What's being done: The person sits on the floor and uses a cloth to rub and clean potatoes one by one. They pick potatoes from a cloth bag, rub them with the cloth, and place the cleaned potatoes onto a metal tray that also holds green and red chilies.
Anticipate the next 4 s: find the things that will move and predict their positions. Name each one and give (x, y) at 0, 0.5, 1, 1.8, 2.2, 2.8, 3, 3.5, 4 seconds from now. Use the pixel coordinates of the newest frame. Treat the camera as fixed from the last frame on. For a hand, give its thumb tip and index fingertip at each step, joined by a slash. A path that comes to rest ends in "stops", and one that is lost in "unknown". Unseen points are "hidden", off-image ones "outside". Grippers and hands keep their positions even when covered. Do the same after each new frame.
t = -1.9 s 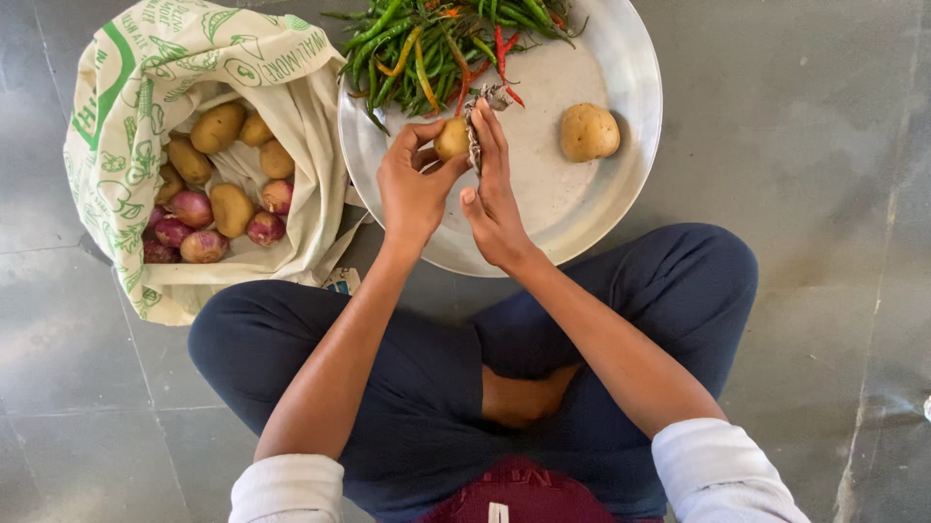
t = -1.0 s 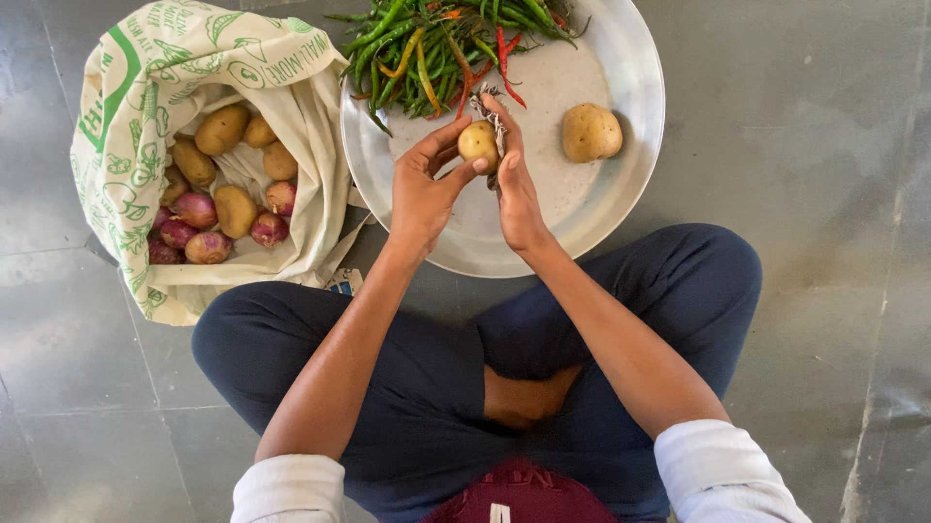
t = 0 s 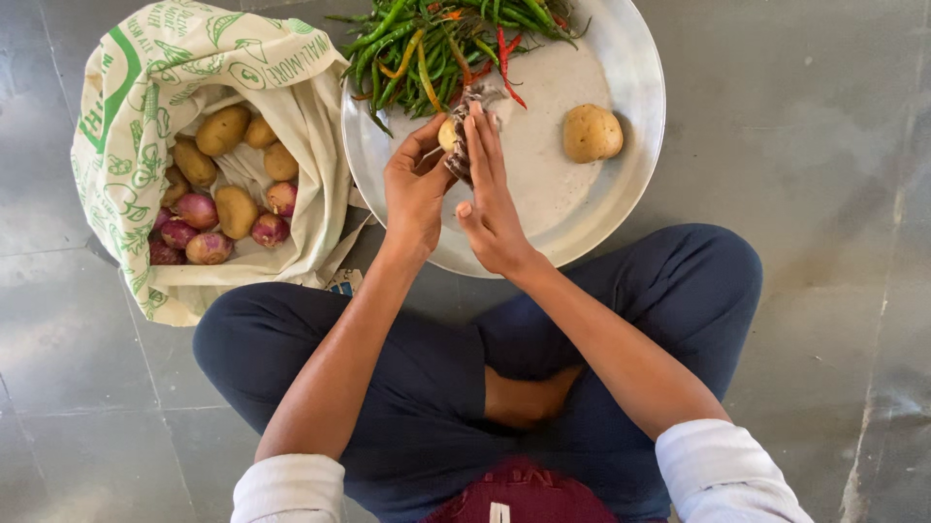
small yellow potato: (451, 135) (475, 148) (457, 131) (475, 148) (468, 142) (452, 130) (458, 138) (475, 149) (476, 149)
brown and white striped cloth: (465, 132) (482, 122) (484, 133) (488, 123) (490, 141) (474, 136) (481, 124) (488, 124) (495, 139)
left hand: (455, 148)/(445, 116) (484, 167)/(473, 129) (456, 143)/(444, 110) (479, 163)/(474, 128) (465, 148)/(455, 113) (455, 143)/(447, 112) (462, 151)/(460, 115) (481, 165)/(475, 129) (472, 157)/(463, 121)
right hand: (460, 204)/(473, 116) (502, 176)/(500, 98) (475, 196)/(498, 108) (494, 188)/(496, 103) (514, 174)/(497, 104) (461, 224)/(475, 127) (467, 220)/(479, 124) (500, 194)/(495, 108) (533, 162)/(494, 110)

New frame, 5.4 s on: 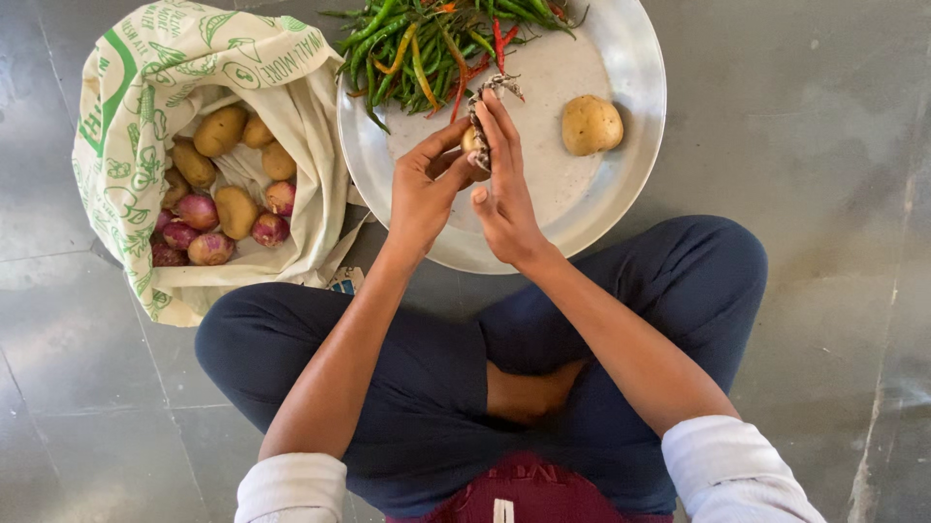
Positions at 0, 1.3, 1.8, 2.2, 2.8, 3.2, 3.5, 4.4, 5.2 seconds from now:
small yellow potato: (473, 142) (454, 122) (454, 127) (438, 118) (445, 122) (459, 140) (465, 144) (443, 125) hidden
brown and white striped cloth: (484, 119) (474, 141) (472, 118) (460, 118) (469, 115) (473, 117) (473, 118) (468, 133) (469, 108)
left hand: (475, 155)/(471, 119) (449, 135)/(437, 106) (451, 136)/(449, 107) (425, 129)/(430, 107) (440, 131)/(438, 107) (459, 147)/(461, 117) (460, 149)/(460, 118) (422, 127)/(428, 106) (451, 139)/(456, 123)
right hand: (478, 193)/(483, 104) (459, 214)/(494, 118) (437, 218)/(470, 123) (421, 223)/(453, 133) (429, 217)/(457, 128) (453, 199)/(463, 116) (492, 176)/(469, 105) (495, 179)/(481, 105) (445, 204)/(463, 114)

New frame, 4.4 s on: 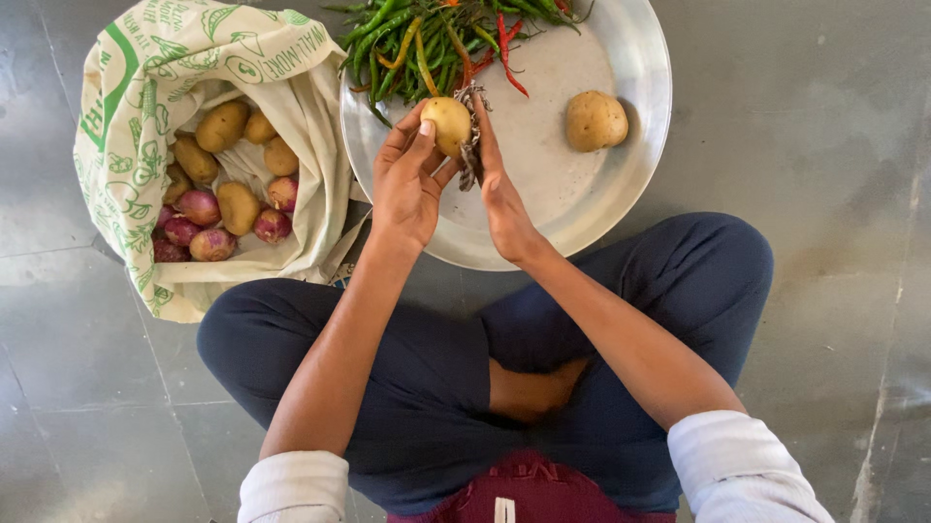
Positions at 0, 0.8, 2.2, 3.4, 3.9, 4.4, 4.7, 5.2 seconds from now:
small yellow potato: (445, 123) hidden (441, 121) hidden (459, 127) (495, 144) (486, 131) (490, 135)
brown and white striped cloth: (470, 131) (471, 106) (469, 121) (473, 120) (475, 142) (508, 118) (503, 118) (508, 136)
left hand: (424, 125)/(430, 104) (453, 137)/(458, 121) (430, 125)/(426, 105) (453, 146)/(442, 102) (463, 147)/(454, 108) (503, 181)/(496, 115) (483, 163)/(463, 107) (481, 165)/(476, 114)
right hand: (497, 177)/(483, 103) (447, 203)/(465, 112) (451, 210)/(471, 114) (470, 181)/(458, 141) (475, 157)/(491, 106) (532, 127)/(528, 95) (503, 141)/(514, 99) (496, 142)/(504, 102)

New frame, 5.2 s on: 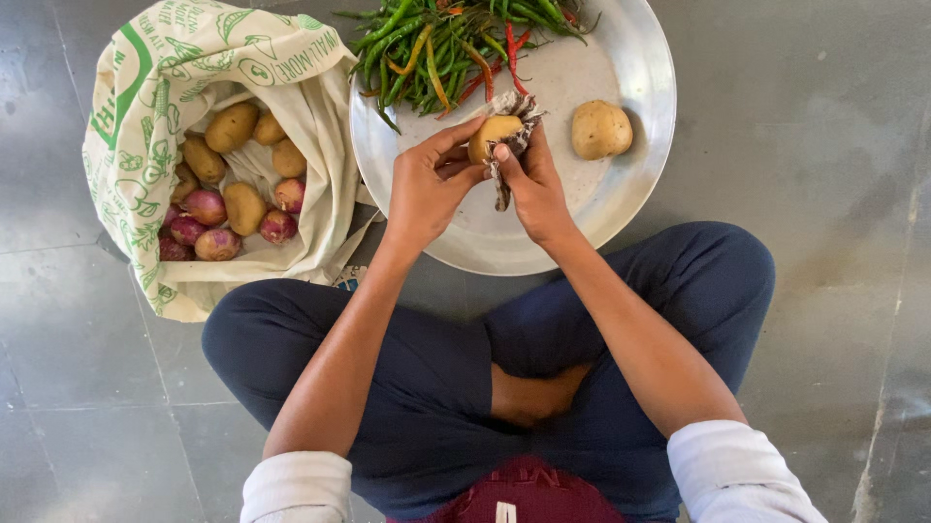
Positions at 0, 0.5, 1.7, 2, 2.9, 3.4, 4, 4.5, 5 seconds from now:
small yellow potato: (495, 139) (490, 153) (503, 154) (488, 155) (491, 154) (497, 133) (494, 140) (497, 130) (473, 117)
brown and white striped cloth: (512, 141) (512, 146) (522, 149) (500, 145) (503, 154) (505, 175) (506, 165) (497, 172) (503, 159)
left hand: (485, 168)/(481, 119) (480, 183)/(498, 132) (496, 174)/(492, 132) (492, 165)/(486, 134) (489, 174)/(483, 130) (486, 163)/(474, 126) (493, 165)/(484, 119) (475, 158)/(487, 119) (462, 142)/(460, 106)
right hand: (501, 146)/(508, 108) (525, 132)/(500, 116) (532, 130)/(501, 116) (492, 155)/(492, 112) (505, 138)/(485, 116) (540, 129)/(498, 104) (528, 128)/(496, 105) (525, 137)/(489, 131) (526, 138)/(511, 113)

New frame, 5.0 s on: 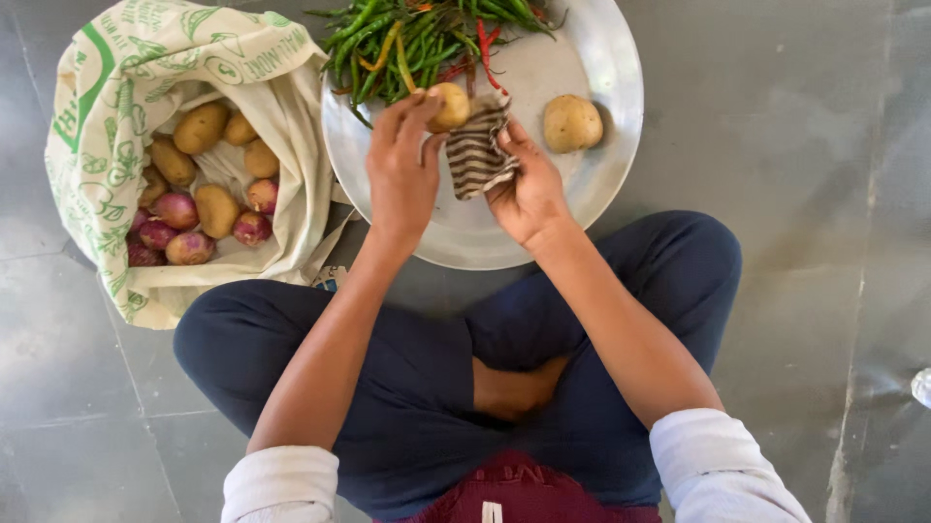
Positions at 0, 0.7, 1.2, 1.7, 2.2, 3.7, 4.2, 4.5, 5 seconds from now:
small yellow potato: (447, 106) (580, 188) (592, 186) (607, 190) stops
brown and white striped cloth: (480, 150) (638, 72) (644, 76) (636, 69) (624, 110) (578, 123) (574, 120) (551, 110) (524, 108)
oblong yellow-brown potato: (201, 126) (201, 126) (201, 126) (201, 126) hidden (384, 108) (479, 136) (496, 132) (506, 133)
left hand: (437, 133)/(433, 95) (547, 207)/(571, 175) (568, 214)/(582, 168) (538, 197)/(558, 159) (231, 122)/(216, 102) (361, 115)/(388, 98) (469, 139)/(467, 112) (489, 140)/(482, 104) (498, 144)/(494, 108)
right hand: (503, 128)/(487, 103) (678, 71)/(675, 44) (684, 75)/(671, 61) (677, 71)/(664, 63) (637, 98)/(637, 74) (583, 117)/(585, 92) (588, 112)/(566, 109) (559, 113)/(543, 106) (528, 163)/(521, 130)

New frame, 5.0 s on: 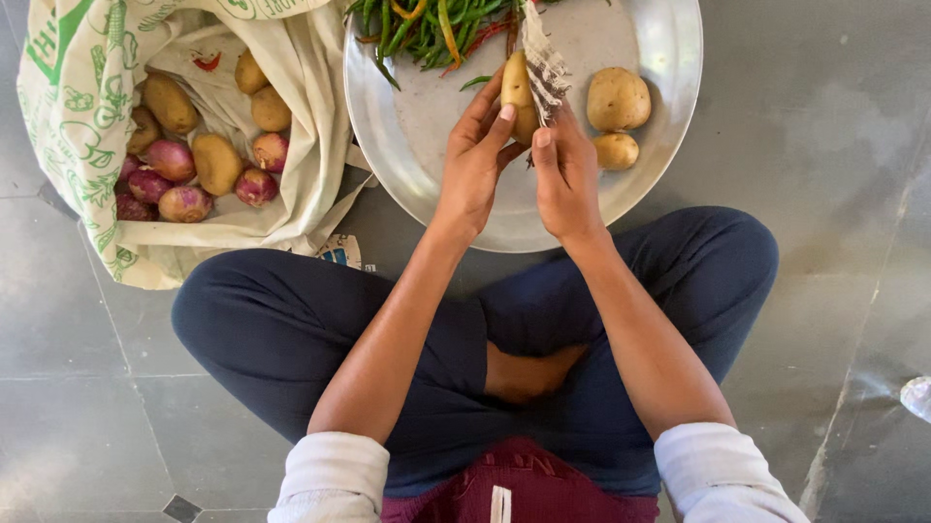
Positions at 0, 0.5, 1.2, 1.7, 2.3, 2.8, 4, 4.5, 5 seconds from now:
brown and white striped cloth: (544, 71) (556, 102) (568, 92) (577, 109) (569, 98) (561, 100) (565, 81) (521, 102) (530, 92)
oblong yellow-brown potato: (519, 96) (533, 103) (547, 107) (542, 98) (537, 94) (537, 108) (547, 123) (507, 99) (520, 121)
left hand: (509, 107)/(507, 68) (532, 123)/(524, 76) (539, 143)/(546, 79) (535, 140)/(539, 70) (533, 133)/(529, 62) (546, 143)/(533, 72) (549, 160)/(546, 92) (510, 126)/(494, 67) (530, 143)/(524, 89)
right hand: (543, 129)/(535, 94) (552, 121)/(568, 71) (577, 108)/(551, 93) (614, 117)/(570, 82) (559, 121)/(559, 87) (615, 101)/(562, 62) (583, 114)/(564, 93) (528, 143)/(539, 82) (539, 136)/(561, 65)

